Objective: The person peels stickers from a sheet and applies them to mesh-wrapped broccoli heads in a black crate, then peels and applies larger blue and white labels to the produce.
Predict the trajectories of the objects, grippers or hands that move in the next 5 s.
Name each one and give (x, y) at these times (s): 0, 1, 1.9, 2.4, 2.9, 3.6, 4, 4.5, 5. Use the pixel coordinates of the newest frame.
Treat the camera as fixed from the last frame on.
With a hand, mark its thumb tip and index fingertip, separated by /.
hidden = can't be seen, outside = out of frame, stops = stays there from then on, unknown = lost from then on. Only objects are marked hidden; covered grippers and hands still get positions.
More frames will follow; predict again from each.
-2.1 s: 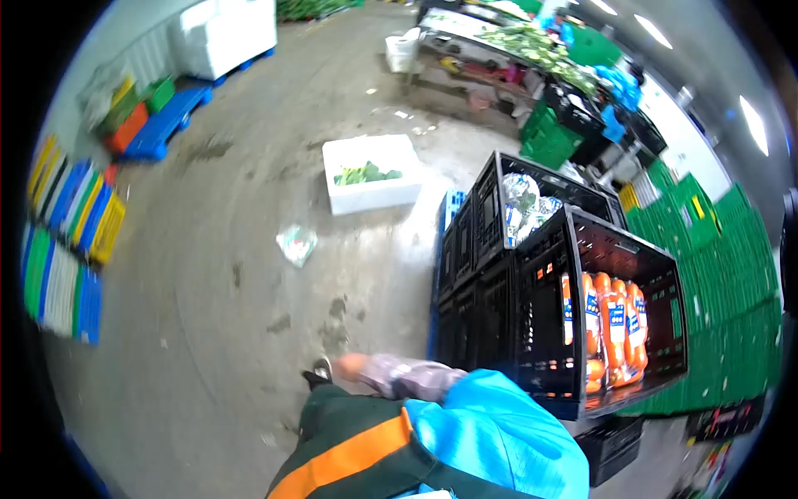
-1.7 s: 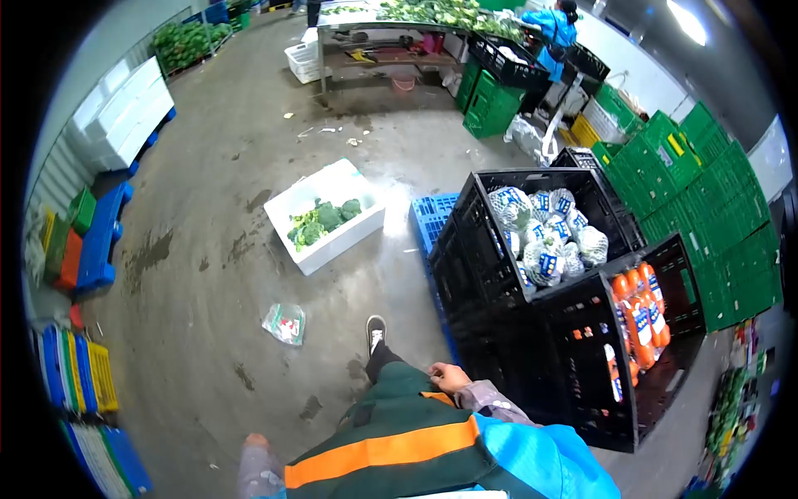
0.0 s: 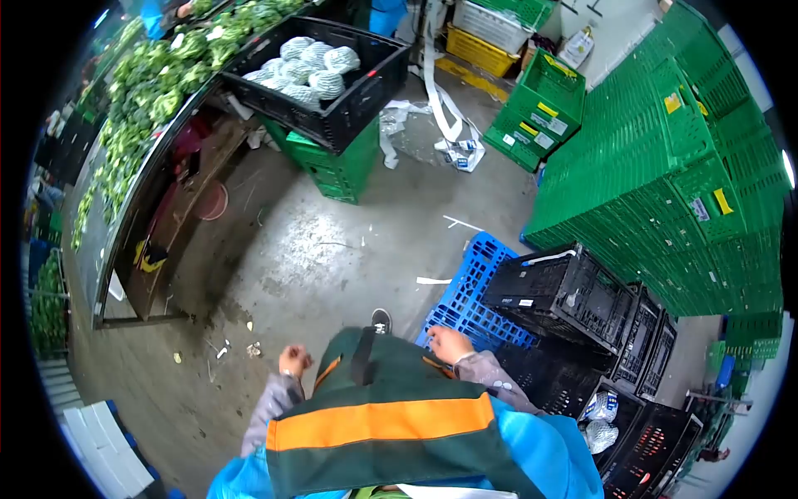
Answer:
long strip of blue and white labels: (431, 75) (431, 75) (431, 48) (434, 50) (507, 105) (402, 212) (361, 338) (435, 198) (425, 247)
left hand: (306, 354)/(305, 351) (408, 121)/(407, 123) (381, 54)/(380, 58) (431, 88)/(429, 92) (430, 122)/(427, 128) (328, 93)/(324, 96) (161, 215)/(145, 235) (432, 56)/(425, 57) (400, 109)/(395, 118)
right hand: (429, 342)/(427, 335) (511, 104)/(509, 103) outside outside (510, 38)/(510, 41) (486, 40)/(481, 40) (476, 74)/(472, 75) (436, 49)/(428, 57) (334, 73)/(326, 74)

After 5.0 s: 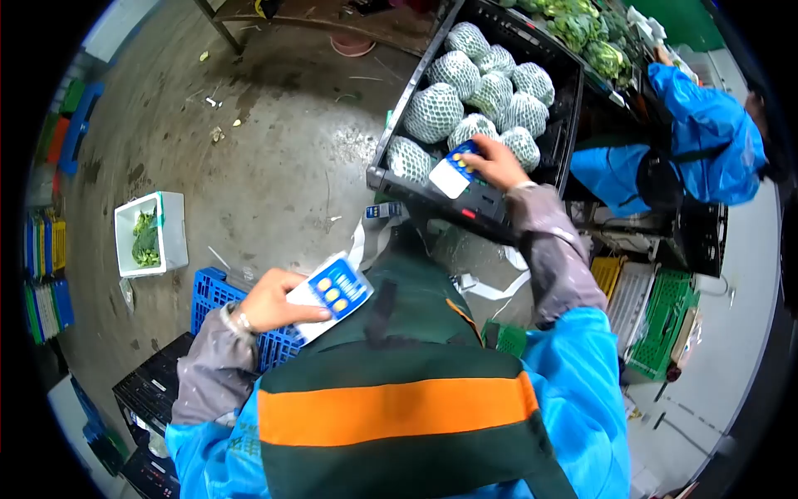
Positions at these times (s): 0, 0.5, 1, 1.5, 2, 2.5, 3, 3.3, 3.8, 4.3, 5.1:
long strip of blue and white labels: (330, 293) (365, 222) (347, 199) (368, 179) (373, 167) (244, 296) (269, 220) (396, 178) (367, 185) (333, 189) (342, 189)
blue and white label: (454, 168) (419, 159) stops
blue and white label: hidden hidden hidden hidden (420, 135) (491, 137) (486, 125) (480, 130) stops
blue and white label: hidden hidden hidden hidden hidden hidden hidden hidden (462, 132) (463, 178) (472, 168)
left hand: (327, 318)/(325, 308) (381, 200)/(385, 183) (359, 191)/(352, 191) (379, 171)/(375, 162) (375, 171)/(361, 176) (162, 343)/(149, 339) (257, 211)/(256, 201) (425, 154)/(423, 149) (365, 188)/(360, 186) (361, 181)/(357, 177) (363, 181)/(352, 180)
right hand: (463, 159)/(465, 146) (422, 166)/(414, 154) (448, 107)/(452, 99) (418, 133)/(418, 123) (431, 127)/(431, 132) (496, 132)/(502, 120) (461, 135)/(463, 125) (456, 151)/(443, 146) (490, 125)/(491, 124) (466, 177)/(473, 159) (527, 145)/(530, 131)

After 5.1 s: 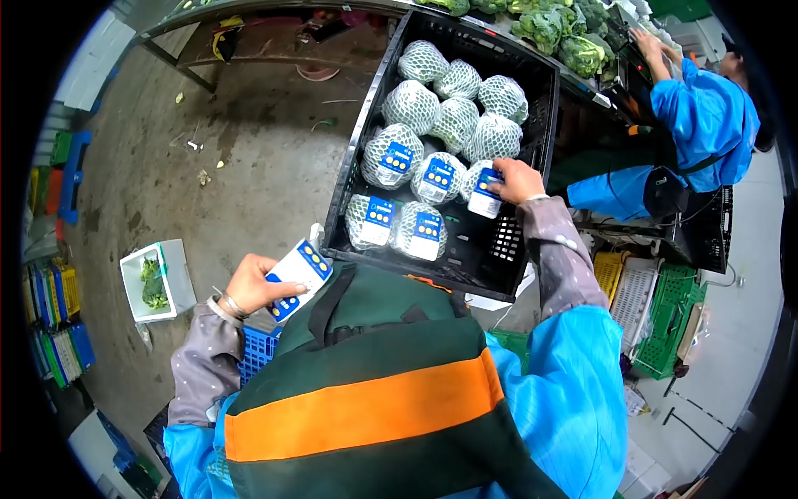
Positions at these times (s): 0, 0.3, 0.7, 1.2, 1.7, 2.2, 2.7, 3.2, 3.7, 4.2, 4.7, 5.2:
long strip of blue and white labels: (297, 279) (305, 262) (341, 268) (268, 312) (277, 283) (337, 250) (335, 251) (325, 243) (271, 325) (307, 248) (316, 261) (306, 271)
blue and white label: hidden hidden hidden hidden hidden hidden hidden (359, 214) (416, 101) stops
left hand: (304, 289)/(297, 283) (309, 276)/(310, 262) (350, 249)/(346, 248) (231, 359)/(224, 356) (256, 300)/(251, 295) (345, 233)/(334, 237) (344, 234)/(335, 241) (326, 260)/(317, 257) (271, 335)/(265, 331) (307, 259)/(305, 247) (321, 247)/(315, 252) (310, 282)/(304, 279)
right hand: (492, 185)/(495, 167) (480, 199)/(481, 177) (366, 249)/(356, 245) (508, 137)/(505, 115) (424, 166)/(418, 150) (349, 248)/(344, 243) (349, 243)/(342, 239) (374, 202)/(370, 203) (424, 98)/(426, 81) (370, 160)/(368, 142) (380, 177)/(370, 168) (427, 120)/(431, 110)

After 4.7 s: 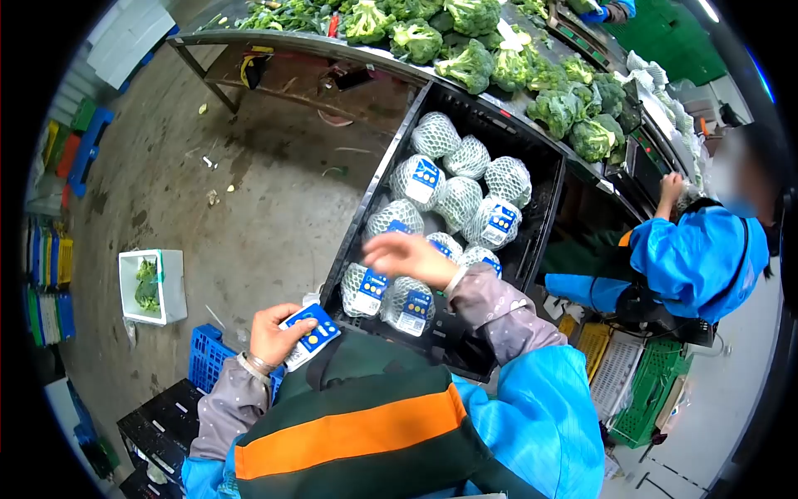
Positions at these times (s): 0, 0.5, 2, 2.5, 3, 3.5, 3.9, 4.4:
long strip of blue and white labels: (309, 334) (300, 338) (276, 350) (274, 338) (314, 344) (302, 335) (308, 332) (348, 322)
blue and white label: hidden (427, 217) (465, 199) stops
blue and white label: hidden hidden (440, 301) (460, 325) (468, 323) stops
blue and white label: hidden hidden hidden hidden hidden (493, 194) (512, 174) (514, 176)
left hand: (315, 323)/(310, 326) (302, 350)/(297, 344) (278, 361)/(276, 355) (278, 346)/(278, 337) (320, 329)/(318, 324) (300, 347)/(297, 341) (307, 336)/(307, 331) (352, 310)/(341, 312)
right hand: (376, 270)/(368, 258) (429, 206)/(435, 197) (441, 293)/(451, 280) (459, 344)/(459, 315) (337, 335)/(331, 326) (503, 187)/(506, 177) (517, 175)/(521, 152) (368, 311)/(364, 307)

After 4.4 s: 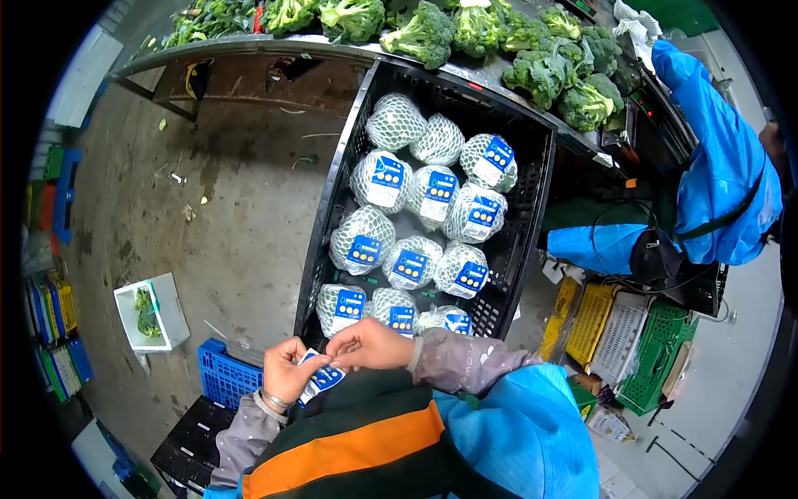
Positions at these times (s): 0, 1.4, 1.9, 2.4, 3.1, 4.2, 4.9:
long strip of blue and white labels: (318, 375) (316, 351) (259, 422) (301, 379) (282, 380) (291, 378) (298, 366)
blue and white label: hidden (333, 323) (440, 137) stops
left hand: (321, 359)/(311, 363) (322, 362)/(310, 340) (246, 443)/(240, 437) (303, 387)/(299, 376) (289, 367)/(284, 370) (297, 365)/(292, 365) (304, 358)/(302, 354)
right hand: (335, 366)/(331, 360) (348, 306)/(343, 298) (444, 139)/(445, 112) (324, 350)/(310, 336) (298, 361)/(293, 351) (306, 371)/(301, 358) (313, 361)/(314, 352)

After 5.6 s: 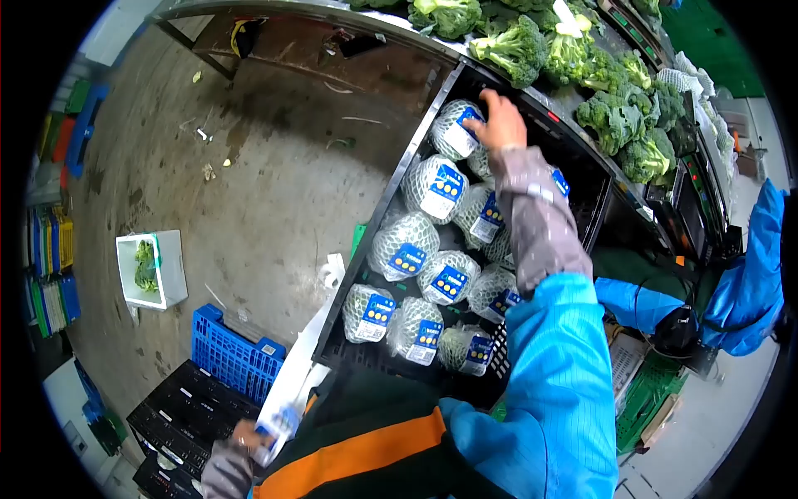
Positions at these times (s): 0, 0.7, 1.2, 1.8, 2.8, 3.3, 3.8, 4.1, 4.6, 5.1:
long strip of blue and white labels: (284, 412) (351, 436) outside outside (635, 437) (640, 435) (490, 363) stops
sheet of small green stickers: hidden hidden hidden hidden (692, 372) (689, 366) (692, 443) outside outside (440, 457)
left hand: (276, 435)/(274, 429) (341, 450)/(344, 443) outside outside (639, 435)/(640, 424) (642, 435)/(643, 422) (589, 485)/(589, 462) outside/(524, 497) outside/(417, 484) (408, 478)/(397, 456)
right hand: (467, 128)/(481, 103) (409, 419)/(401, 401) (432, 481)/(434, 476) (509, 477)/(514, 472) (677, 384)/(687, 380) (683, 377)/(684, 376) (673, 451)/(674, 451) outside outside (581, 430)/(589, 399)

